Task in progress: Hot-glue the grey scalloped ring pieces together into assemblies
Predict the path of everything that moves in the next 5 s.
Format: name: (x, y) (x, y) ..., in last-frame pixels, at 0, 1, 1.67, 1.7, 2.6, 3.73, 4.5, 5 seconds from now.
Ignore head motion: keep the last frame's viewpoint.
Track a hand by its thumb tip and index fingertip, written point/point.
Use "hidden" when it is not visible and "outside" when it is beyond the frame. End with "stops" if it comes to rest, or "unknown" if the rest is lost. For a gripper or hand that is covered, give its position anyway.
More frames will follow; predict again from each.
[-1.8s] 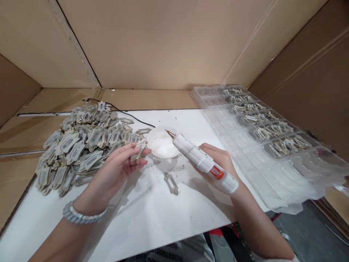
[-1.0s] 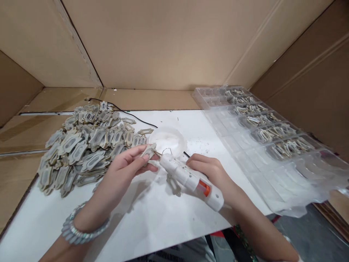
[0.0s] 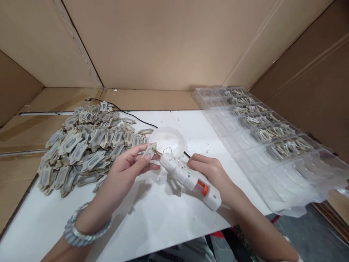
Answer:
white hot glue gun: (188, 179) (191, 178) (194, 180) (195, 181) (186, 186) (188, 186) (193, 175) (195, 166)
grey scalloped ring assembly: (149, 151) (148, 152) (138, 150) (138, 150) (143, 150) (143, 150) (110, 133) hidden
left hand: (157, 153)/(158, 148) (153, 154)/(155, 148) (139, 148)/(138, 150) (140, 149)/(138, 151) (145, 153)/(140, 160) (144, 153)/(140, 159) (111, 137)/(106, 134) unknown
right hand: (189, 175)/(193, 181) (189, 176)/(196, 184) (191, 179)/(196, 184) (191, 180)/(196, 185) (187, 186)/(197, 189) (187, 185)/(196, 190) (195, 175)/(199, 180) (200, 169)/(202, 174)

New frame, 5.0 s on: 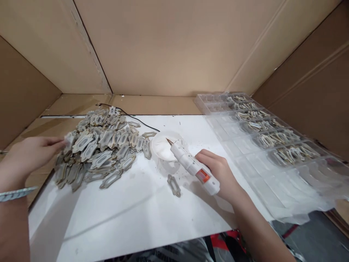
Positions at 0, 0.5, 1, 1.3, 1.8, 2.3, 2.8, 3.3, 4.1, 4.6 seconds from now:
white hot glue gun: (194, 167) (195, 165) (209, 154) (212, 153) (210, 158) (193, 179) (192, 178) (192, 178) (193, 177) (195, 169)
grey scalloped ring assembly: (174, 186) (174, 186) (177, 185) (170, 182) (153, 150) (156, 155) (156, 156) (156, 156) (156, 155) (150, 149)
right hand: (199, 169)/(201, 174) (198, 168)/(200, 173) (203, 157)/(209, 164) (204, 155)/(212, 164) (200, 159)/(210, 167) (189, 180)/(197, 183) (190, 178)/(198, 183) (189, 178)/(198, 183) (188, 179)/(202, 183) (197, 174)/(204, 177)

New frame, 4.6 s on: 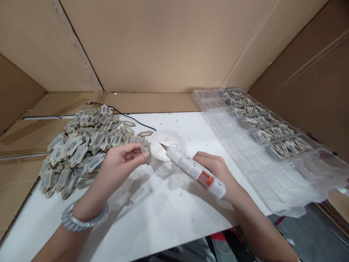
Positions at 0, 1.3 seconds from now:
white hot glue gun: (194, 170) (188, 181)
right hand: (197, 174)/(204, 178) (186, 184)/(197, 187)

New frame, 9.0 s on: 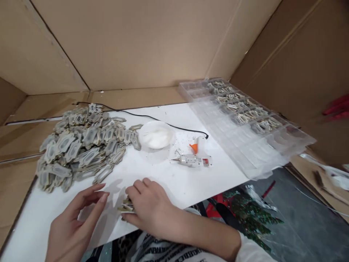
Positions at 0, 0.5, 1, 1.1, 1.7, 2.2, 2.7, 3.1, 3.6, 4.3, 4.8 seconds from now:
grey scalloped ring piece: (127, 206) (140, 188) (143, 181) (143, 182) (141, 181) (133, 174) (129, 174) (125, 177) (125, 177) (125, 177) (129, 175)
grey scalloped ring piece: (127, 206) (141, 187) (145, 180) (144, 180) (145, 169) stops
grey scalloped ring piece: hidden (133, 210) (128, 195) (124, 192) hidden hidden hidden (120, 195) (136, 186) (140, 178) (140, 178)
grey scalloped ring piece: (127, 208) (141, 190) (144, 184) (144, 186) (149, 187) (149, 187) (149, 187) (149, 187) (149, 187) (153, 182) (152, 182)
grey scalloped ring piece: (128, 204) (142, 188) (148, 180) (147, 179) (171, 187) (162, 186) (174, 182) (170, 179) (161, 177) stops
left hand: (106, 194)/(100, 187) (134, 214)/(128, 207) (124, 200)/(124, 201) (120, 196)/(116, 201) (139, 182)/(140, 183) (133, 180)/(130, 181) (133, 192)/(134, 177) (121, 201)/(116, 188) (140, 210)/(135, 190) (146, 206)/(151, 193) (137, 201)/(132, 176)
right hand: (119, 219)/(128, 197) (139, 193)/(140, 184) (148, 181)/(146, 176) (150, 179)/(146, 177) (175, 183)/(173, 187) (159, 198)/(154, 191) (177, 194)/(169, 186) (175, 186)/(170, 178) (172, 182)/(167, 173) (161, 136)/(157, 133) (161, 127)/(159, 133)

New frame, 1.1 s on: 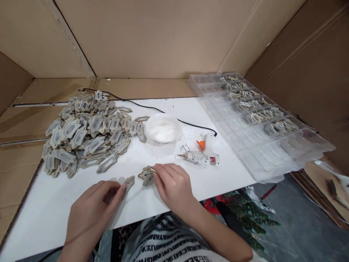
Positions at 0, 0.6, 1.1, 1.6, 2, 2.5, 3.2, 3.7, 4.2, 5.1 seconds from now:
grey scalloped ring piece: (147, 175) (146, 174) (137, 166) (133, 166) (129, 168) (129, 168) (129, 168) (134, 166) (137, 172) (137, 174)
grey scalloped ring piece: (149, 173) (150, 163) stops
grey scalloped ring piece: (129, 183) hidden hidden hidden (125, 186) (142, 178) (146, 171) stops
grey scalloped ring piece: (148, 178) (154, 180) (154, 180) (154, 180) (154, 180) (154, 180) (158, 175) stops
grey scalloped ring piece: (152, 172) (176, 182) (166, 180) (179, 178) (175, 174) (167, 171) stops
thin translucent film insert: hidden hidden hidden hidden hidden hidden hidden hidden (166, 122) (161, 112)
small stack of translucent film inserts: hidden hidden hidden hidden hidden hidden hidden hidden (166, 122) (159, 112)
left hand: (123, 186)/(119, 191) (143, 174)/(144, 176) (137, 172)/(134, 173) (137, 183)/(138, 168) (124, 191)/(119, 178) (143, 201)/(139, 182) (150, 199)/(155, 186) (141, 193)/(136, 167) (138, 199)/(138, 173) (164, 110)/(160, 109)
right hand: (155, 172)/(150, 170) (180, 178)/(177, 182) (163, 192)/(157, 185) (181, 190)/(173, 181) (179, 181)/(174, 173) (178, 178)/(173, 167) (167, 130)/(163, 126) (167, 120)/(166, 126) (172, 120)/(164, 123) (161, 112)/(163, 109)

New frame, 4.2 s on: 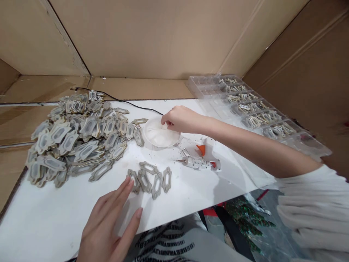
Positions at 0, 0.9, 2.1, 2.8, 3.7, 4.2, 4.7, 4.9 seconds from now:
thin translucent film insert: (165, 125) (161, 115) (171, 152) (144, 175) (137, 177) (131, 179) (134, 182) (135, 183)
small stack of translucent film inserts: (165, 125) (158, 115) (132, 153) (133, 168) (125, 169) (116, 170) stops
left hand: (135, 211)/(134, 183) (164, 114)/(159, 112) (134, 153)/(129, 154) (134, 175)/(130, 174) (126, 173)/(121, 172) (117, 172)/(109, 168) stops
right hand: (172, 123)/(163, 126) (160, 115)/(162, 112) (175, 153)/(171, 151) (151, 178)/(148, 183) (146, 179)/(140, 182) (135, 174)/(128, 180) (136, 175)/(128, 182) (136, 177)/(129, 183)

